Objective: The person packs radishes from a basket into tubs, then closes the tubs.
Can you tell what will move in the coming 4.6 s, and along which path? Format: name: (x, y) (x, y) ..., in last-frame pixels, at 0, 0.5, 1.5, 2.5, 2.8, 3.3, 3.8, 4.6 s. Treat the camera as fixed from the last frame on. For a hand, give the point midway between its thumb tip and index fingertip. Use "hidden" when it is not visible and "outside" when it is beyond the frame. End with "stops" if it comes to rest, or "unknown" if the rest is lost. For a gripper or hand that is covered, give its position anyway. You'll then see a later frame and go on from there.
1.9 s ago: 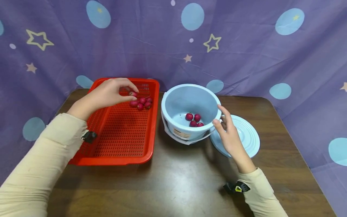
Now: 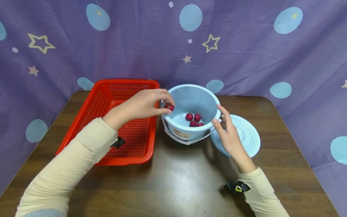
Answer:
small red radish: (140, 108) (140, 108) (140, 108) (141, 108) (140, 107) (143, 106) (146, 99) (156, 96)
left hand: (168, 111) (156, 104) (139, 102) (137, 109) (137, 108) (140, 107) (142, 101) (152, 97)

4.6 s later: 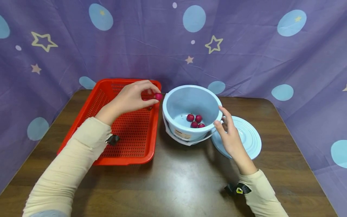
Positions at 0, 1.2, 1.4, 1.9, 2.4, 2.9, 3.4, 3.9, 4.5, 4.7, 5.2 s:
small red radish: (158, 96) (175, 105) (175, 121) hidden hidden hidden hidden hidden hidden hidden hidden
large red radish: hidden hidden hidden hidden (136, 103) (136, 103) (136, 103) (136, 104) (138, 99) (140, 96) (145, 93)
left hand: (154, 98) (170, 105) (167, 102) (149, 95) (140, 92) (135, 96) (135, 102) (134, 104) (136, 100) (138, 97) (144, 94)

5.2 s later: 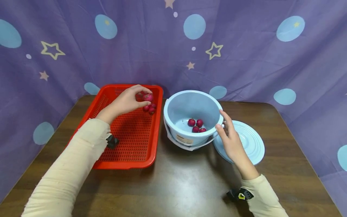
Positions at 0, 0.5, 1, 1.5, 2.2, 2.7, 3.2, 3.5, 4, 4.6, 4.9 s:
large red radish: (148, 98) (158, 97) (171, 102) (175, 110) (179, 116) (181, 120) stops
left hand: (146, 99) (157, 99) (169, 105) (173, 113) (171, 110) (161, 100) (149, 99) (148, 102) (149, 107) (150, 110) (148, 111)

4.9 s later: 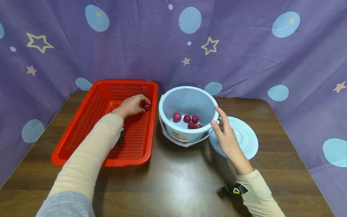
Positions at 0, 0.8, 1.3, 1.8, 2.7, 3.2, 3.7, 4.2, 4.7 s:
red radish with dark stem: (147, 107) (144, 104) (145, 99) (145, 99) (161, 94) (176, 96) (181, 107) (180, 113) (184, 113)
left hand: (143, 108) (141, 105) (142, 101) (142, 101) (159, 96) (174, 98) (179, 110) (178, 116) (175, 110)

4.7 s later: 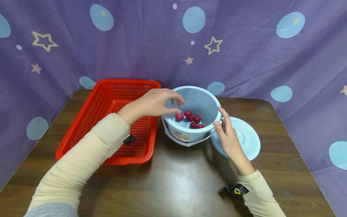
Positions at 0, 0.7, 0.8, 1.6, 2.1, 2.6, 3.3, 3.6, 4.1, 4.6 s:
red radish with thin root: (143, 103) (143, 103) (143, 103) (143, 103) (143, 103) (143, 103) (143, 104) (143, 104) (145, 96) (147, 95)
left hand: (178, 109) (156, 95) (154, 94) (145, 96) (141, 98) (141, 101) (141, 104) (141, 104) (142, 97) (144, 96)

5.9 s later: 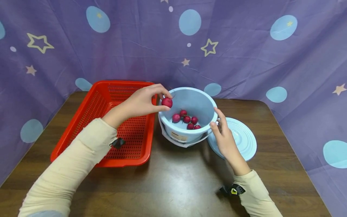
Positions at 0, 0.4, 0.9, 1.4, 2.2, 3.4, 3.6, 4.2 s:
red radish with thin root: (167, 102) (173, 110) (175, 112) hidden hidden hidden hidden hidden
left hand: (166, 105) (172, 112) (174, 113) (166, 104) (151, 98) (142, 102) (142, 103) (141, 106)

